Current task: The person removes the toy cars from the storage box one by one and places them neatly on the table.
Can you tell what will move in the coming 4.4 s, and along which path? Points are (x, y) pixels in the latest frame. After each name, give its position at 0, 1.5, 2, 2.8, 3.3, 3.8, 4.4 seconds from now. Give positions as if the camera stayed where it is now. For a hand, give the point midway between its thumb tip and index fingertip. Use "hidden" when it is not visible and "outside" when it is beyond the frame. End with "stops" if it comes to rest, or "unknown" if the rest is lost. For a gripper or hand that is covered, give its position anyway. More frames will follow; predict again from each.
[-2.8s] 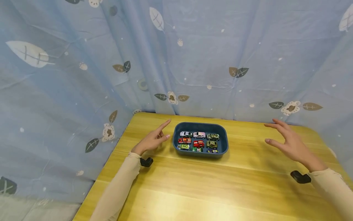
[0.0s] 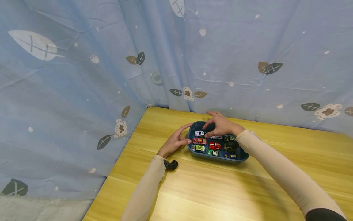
white and black toy police car: (201, 133) (201, 133) (208, 122) (253, 128) (266, 138) (265, 143) (265, 143)
right hand: (203, 133) (201, 134) (208, 124) (252, 130) (267, 140) (265, 144) (265, 144)

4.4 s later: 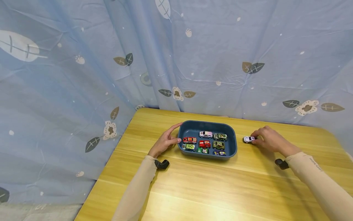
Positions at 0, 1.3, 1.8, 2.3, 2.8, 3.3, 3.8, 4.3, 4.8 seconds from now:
right hand: (251, 140) (250, 139) (247, 133) (223, 125) (204, 127) (194, 134) (189, 139) stops

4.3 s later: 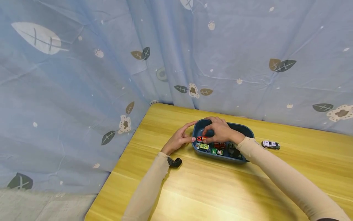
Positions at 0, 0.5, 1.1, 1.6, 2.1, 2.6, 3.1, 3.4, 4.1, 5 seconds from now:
red and orange toy race car: (203, 139) (202, 139) (203, 139) (203, 135) (221, 123) (255, 129) (277, 147) (277, 155) stops
right hand: (202, 139) (203, 140) (203, 139) (202, 135) (220, 125) (254, 130) (277, 148) (277, 155) (273, 155) (274, 156)

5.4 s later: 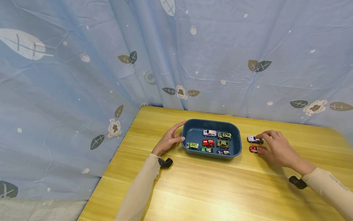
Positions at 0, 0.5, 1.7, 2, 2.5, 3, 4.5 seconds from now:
lime green and gray toy car: (192, 145) (192, 145) (192, 145) (192, 145) (192, 146) (191, 146) (218, 133)
right hand: (256, 145) (234, 131) (197, 144) (194, 146) (194, 148) (191, 148) (217, 135)

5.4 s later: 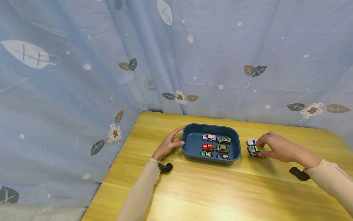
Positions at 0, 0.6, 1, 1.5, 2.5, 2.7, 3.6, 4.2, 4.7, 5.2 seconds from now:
lime green and gray toy car: (255, 150) (261, 161) (261, 164) stops
right hand: (255, 153) (260, 164) (261, 166) (260, 166) (259, 165) (259, 165) (233, 135) (209, 136) (206, 139) (206, 140)

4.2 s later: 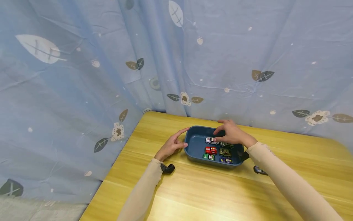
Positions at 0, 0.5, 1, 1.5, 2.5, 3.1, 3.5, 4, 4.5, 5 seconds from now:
white and pink toy car: (212, 141) (212, 141) (212, 141) (213, 138) (260, 132) (285, 151) (282, 154) stops
right hand: (213, 138) (210, 141) (210, 142) (210, 140) (257, 135) (283, 153) (280, 154) stops

